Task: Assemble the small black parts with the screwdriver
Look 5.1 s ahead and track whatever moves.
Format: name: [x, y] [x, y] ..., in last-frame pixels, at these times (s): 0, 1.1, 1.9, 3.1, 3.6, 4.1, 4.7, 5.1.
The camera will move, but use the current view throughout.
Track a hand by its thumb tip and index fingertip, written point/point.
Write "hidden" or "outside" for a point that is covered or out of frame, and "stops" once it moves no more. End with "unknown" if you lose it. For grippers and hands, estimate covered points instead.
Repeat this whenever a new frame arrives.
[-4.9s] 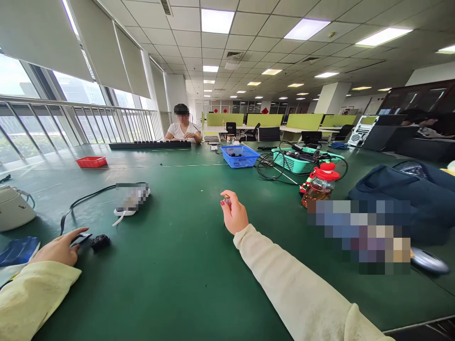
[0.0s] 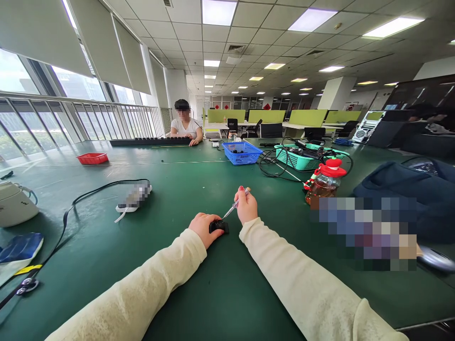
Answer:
right hand: [241, 185]/[237, 201] [234, 183]/[235, 201] [233, 187]/[231, 181] [232, 187]/[234, 180] [234, 187]/[238, 184] [233, 187]/[236, 183] [232, 190]/[233, 185] [230, 191]/[234, 190]

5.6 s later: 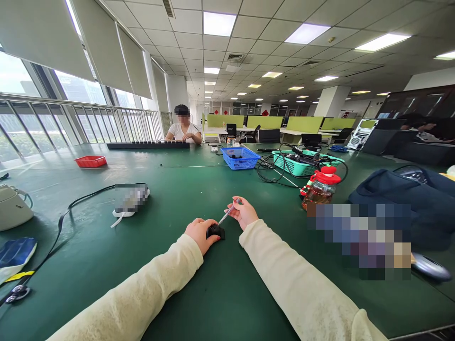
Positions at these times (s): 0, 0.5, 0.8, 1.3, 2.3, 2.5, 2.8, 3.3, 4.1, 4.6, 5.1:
clear-handled screwdriver: [228, 213] [225, 215] [223, 223] [229, 210] [211, 211] [218, 209] [225, 205] [227, 206] [225, 207] [213, 210] [235, 204]
black plastic housing: [215, 232] [214, 231] [213, 231] [212, 230] [210, 228] [211, 228] [212, 229] [212, 228] [212, 228] [211, 228] [104, 233]
left hand: [217, 237]/[217, 226] [216, 237]/[217, 226] [214, 236]/[217, 225] [215, 233]/[215, 223] [210, 233]/[211, 223] [211, 234]/[212, 222] [211, 233]/[213, 222] [211, 233]/[213, 221] [211, 233]/[213, 222] [211, 230]/[213, 223] [200, 224]/[205, 216]
right hand: [231, 199]/[234, 199] [228, 201]/[231, 199] [223, 205]/[224, 203] [234, 195]/[237, 193] [212, 214]/[201, 204] [215, 211]/[208, 200] [223, 204]/[225, 191] [228, 202]/[229, 191] [226, 205]/[222, 195] [213, 213]/[205, 205] [238, 198]/[242, 187]

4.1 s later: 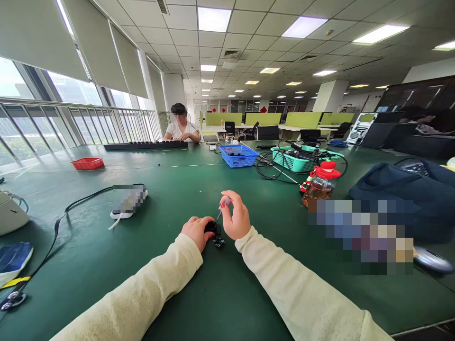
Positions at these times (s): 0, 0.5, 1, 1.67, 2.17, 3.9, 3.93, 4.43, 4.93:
clear-handled screwdriver: [223, 206] [211, 209] [233, 202] [233, 202] [231, 203] [229, 204] stops
black plastic housing: [211, 227] [211, 227] [101, 236] stops
black insert with metal contacts: [219, 242] [219, 242] [219, 242] hidden hidden [105, 214] [104, 214] [91, 224] [95, 227]
left hand: [210, 233]/[212, 221] [210, 229]/[212, 222] [199, 224]/[203, 216] [222, 244]/[222, 226] [206, 241]/[218, 232] [96, 212]/[102, 207] [96, 212]/[102, 207] [87, 224]/[96, 219] [91, 218]/[98, 220]
right hand: [223, 204]/[219, 194] [211, 212]/[203, 205] [236, 196]/[240, 185] [235, 197]/[237, 186] [232, 199]/[234, 188] [229, 201]/[229, 190] stops

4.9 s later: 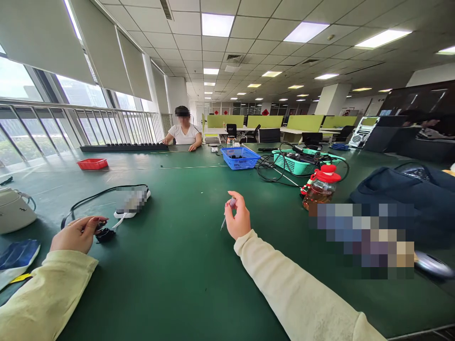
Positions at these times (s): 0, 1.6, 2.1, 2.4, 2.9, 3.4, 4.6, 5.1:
black plastic housing: [106, 235] [109, 235] [106, 235] [106, 235] [106, 235] [106, 233] [103, 241] [164, 248]
flat black cover: hidden hidden [88, 244] [95, 237] [108, 224] [109, 228] hidden hidden
left hand: [97, 217]/[103, 218] [113, 224]/[111, 227] [96, 240]/[92, 234] unknown

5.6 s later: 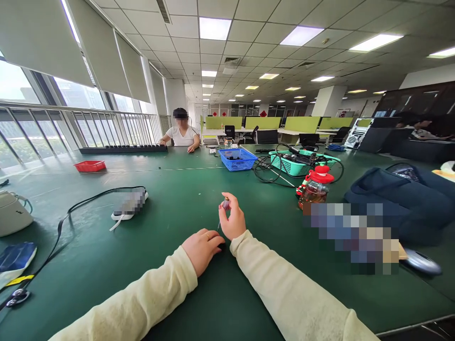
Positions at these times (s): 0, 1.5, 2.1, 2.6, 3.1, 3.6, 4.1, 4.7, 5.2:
clear-handled screwdriver: [224, 207] [222, 211] [224, 212] [225, 210] [226, 213] [224, 213] [226, 218] stops
left hand: [219, 245]/[223, 243] [209, 241]/[211, 228] stops
right hand: [222, 207]/[222, 194] [224, 211]/[225, 197] [225, 208]/[227, 195] [225, 201]/[231, 189] [230, 204]/[235, 195] [224, 206]/[231, 199] [228, 207]/[234, 202] [225, 205]/[231, 206] [226, 206]/[232, 209]

